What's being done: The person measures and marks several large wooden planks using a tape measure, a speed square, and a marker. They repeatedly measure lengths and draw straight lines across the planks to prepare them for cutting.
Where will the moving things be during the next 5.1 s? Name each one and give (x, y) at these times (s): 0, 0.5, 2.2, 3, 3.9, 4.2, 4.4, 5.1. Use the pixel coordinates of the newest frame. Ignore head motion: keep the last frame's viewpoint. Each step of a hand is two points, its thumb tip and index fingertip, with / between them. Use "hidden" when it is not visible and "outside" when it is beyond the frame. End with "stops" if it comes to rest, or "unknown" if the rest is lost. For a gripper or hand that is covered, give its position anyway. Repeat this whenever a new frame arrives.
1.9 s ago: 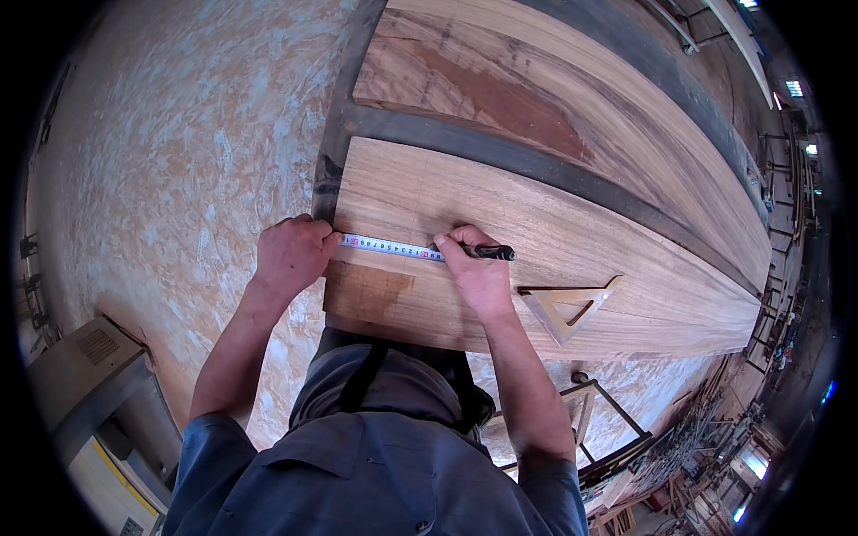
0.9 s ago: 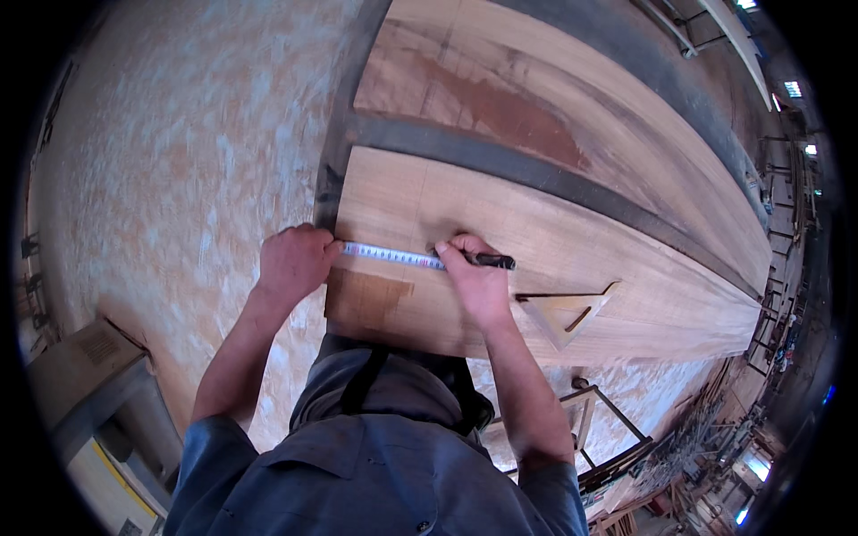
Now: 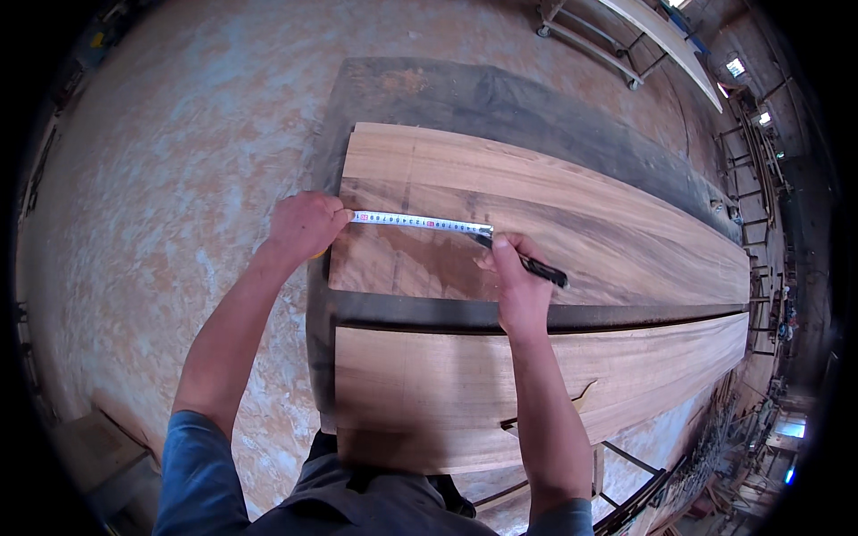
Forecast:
black marker pen: (528, 263) (491, 201) (480, 202) stops
right hand: (498, 239)/(492, 242) (458, 183)/(454, 195) (442, 192)/(441, 207) (442, 195)/(443, 209) stops

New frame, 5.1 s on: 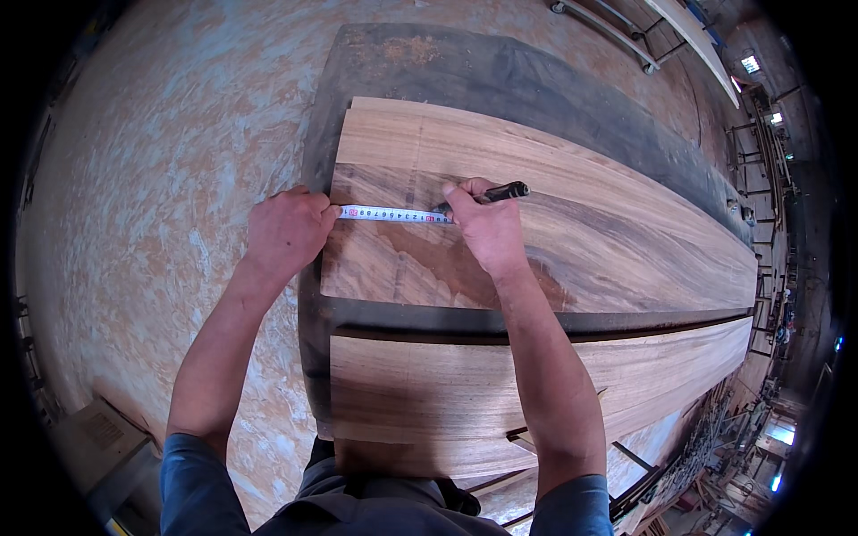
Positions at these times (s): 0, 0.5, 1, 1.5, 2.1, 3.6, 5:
yellow tape measure: (377, 214) (387, 237) (386, 425) (486, 472) (478, 465) stops
black marker pen: (491, 197) (578, 234) (547, 454) (566, 455) (494, 428) (487, 309) (459, 265)
yellow speed square: (523, 440) (523, 440) (557, 441) (584, 440) (404, 282) (396, 254) (398, 254)
left hand: (334, 209)/(315, 220) (332, 236)/(319, 240) (419, 395)/(400, 392) (511, 457)/(515, 433) (360, 339)/(358, 321) (361, 312)/(358, 302) (363, 314)/(358, 304)
right hand: (447, 186)/(451, 207) (546, 205)/(537, 205) (533, 447)/(551, 431) (552, 445)/(563, 434) (465, 424)/(482, 410) (461, 292)/(471, 282) (438, 251)/(449, 235)

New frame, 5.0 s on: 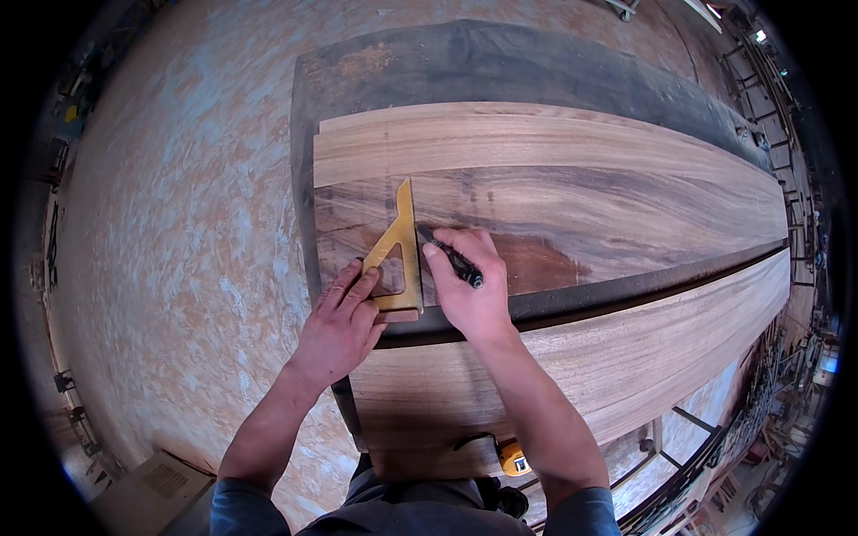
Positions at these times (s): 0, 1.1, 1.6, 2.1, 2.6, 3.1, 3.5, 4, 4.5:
black marker pen: (454, 259) (455, 253) (453, 252) (455, 245) (460, 232) (449, 224) (463, 346) (544, 331) (555, 368)
yellow speed square: (398, 260) (398, 260) (399, 260) (398, 260) (398, 261) (399, 258) (399, 259) (372, 238) (373, 163)
left hand: (377, 325)/(368, 316) (377, 326)/(369, 315) (379, 327)/(370, 313) (379, 326)/(370, 315) (380, 330)/(369, 314) (380, 326)/(370, 313) (380, 325)/(372, 312) (327, 264)/(323, 231) (353, 133)/(357, 114)
right hand: (430, 250)/(438, 231) (432, 247)/(441, 234) (430, 247)/(440, 234) (433, 240)/(441, 229) (438, 227)/(445, 216) (429, 221)/(437, 208) (441, 339)/(450, 325) (531, 322)/(528, 318) (550, 367)/(544, 367)

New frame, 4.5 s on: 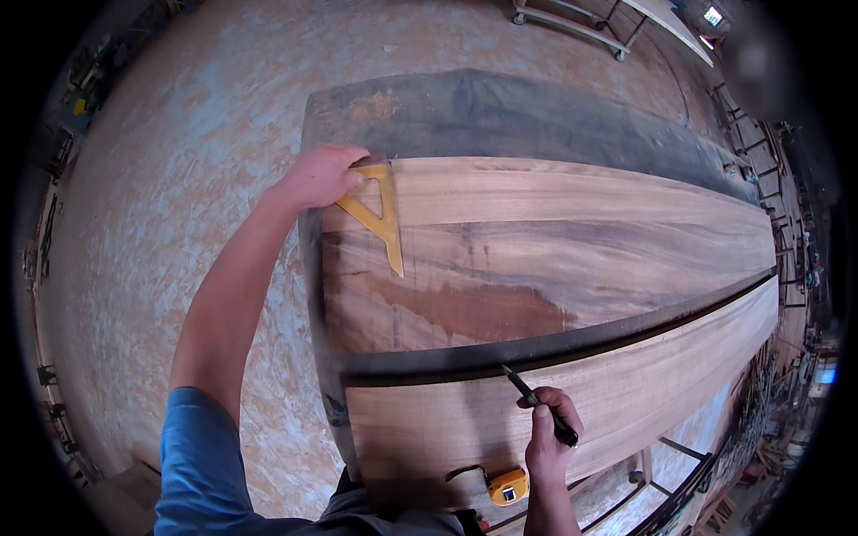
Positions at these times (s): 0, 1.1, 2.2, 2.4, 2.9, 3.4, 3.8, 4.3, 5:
yellow tape measure: (507, 488) (507, 488) (507, 488) (507, 488) (507, 488) (501, 483) (515, 473) (545, 438) (591, 444)
black marker pen: (542, 406) (533, 345) (443, 199) (441, 197) (454, 276) (534, 439) (462, 465) (572, 412) (573, 498)
yellow speed square: (377, 209) (389, 217) (394, 217) (392, 216) (395, 216) (276, 184) (269, 383) (333, 470) (416, 474)
left hand: (359, 179)/(364, 160) (373, 186)/(382, 163) (376, 187)/(384, 163) (375, 187)/(382, 162) (374, 188)/(384, 163) (254, 156)/(261, 158) (250, 405)/(259, 399) (308, 488)/(303, 469) (420, 508)/(422, 502)
right hand: (536, 405)/(531, 404) (520, 337)/(519, 337) (429, 199)/(435, 191) (426, 197)/(432, 189) (436, 277)/(444, 264) (504, 464)/(512, 445) (448, 505)/(451, 480) (536, 448)/(550, 427) (547, 501)/(559, 493)

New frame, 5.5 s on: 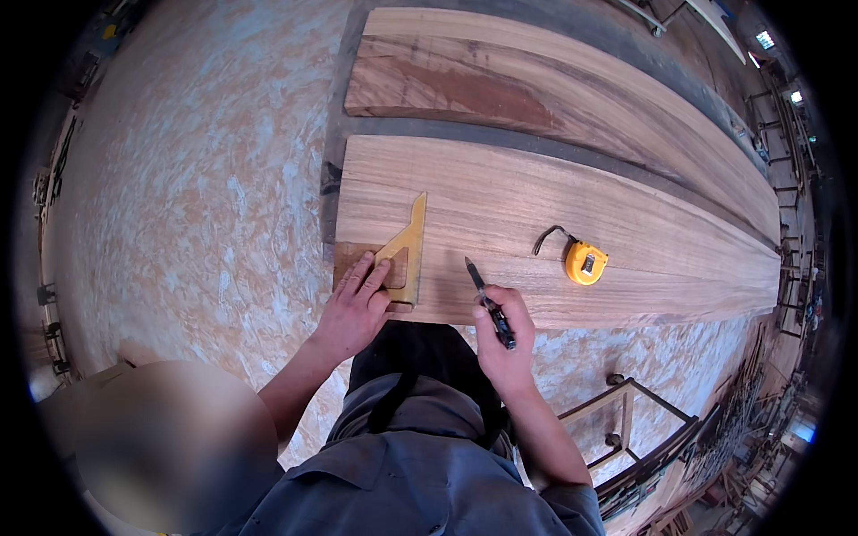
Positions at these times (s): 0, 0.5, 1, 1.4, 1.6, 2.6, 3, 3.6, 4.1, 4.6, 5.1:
black marker pen: (491, 304) (467, 280) (453, 261) (448, 260) (448, 259) (455, 334) (520, 311) (491, 332) (486, 309) (474, 283) (468, 256)
yellow speed square: (402, 260) (401, 260) (402, 259) (404, 258) (404, 258) (403, 258) (367, 230) (403, 182) stops
left hand: (387, 311)/(378, 301) (385, 312)/(376, 302) (385, 314)/(378, 301) (389, 309)/(393, 289) (395, 310)/(404, 283) (387, 307)/(402, 281) (330, 237)/(335, 202) (400, 150)/(407, 132) stops
right hand: (474, 310)/(484, 294) (450, 281)/(459, 267) (437, 261)/(446, 247) (431, 257)/(439, 240) (430, 257)/(439, 241) (437, 333)/(443, 319) (505, 305)/(508, 298) (482, 323)/(485, 317) (475, 297)/(479, 294) (465, 272)/(470, 267) (454, 247)/(463, 242)

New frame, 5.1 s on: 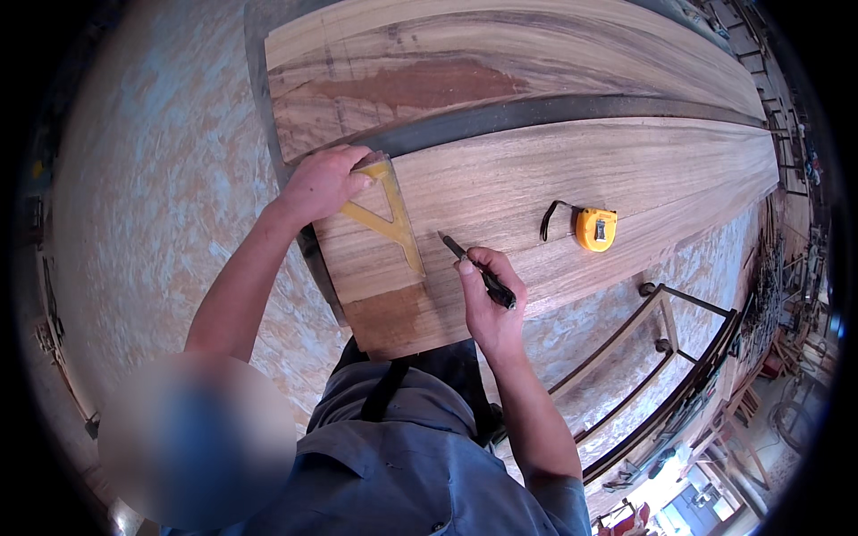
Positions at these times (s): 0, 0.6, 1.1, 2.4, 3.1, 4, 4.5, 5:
yellow tape measure: (597, 229) (597, 229) (597, 229) (597, 229) (580, 237) (660, 355) (709, 318) (749, 276)
black marker pen: (477, 271) (448, 235) (432, 198) (549, 298) (616, 211) (662, 340) (712, 323) (751, 280)
yellow speed square: (385, 208) (383, 209) (384, 209) (383, 210) (300, 315) (652, 198) (740, 180) (766, 179)
left hand: (362, 182)/(367, 155) (363, 183)/(367, 157) (363, 183)/(368, 157) (361, 179)/(362, 159) (285, 300)/(302, 300) (647, 187)/(651, 208) (740, 173)/(737, 175) (768, 176)/(764, 173)
right hand: (460, 268)/(467, 257) (434, 234)/(441, 222) (415, 198)/(423, 184) (523, 280)/(526, 263) (575, 260)/(590, 225) (668, 354)/(663, 345) (714, 317)/(709, 312) (752, 275)/(749, 272)

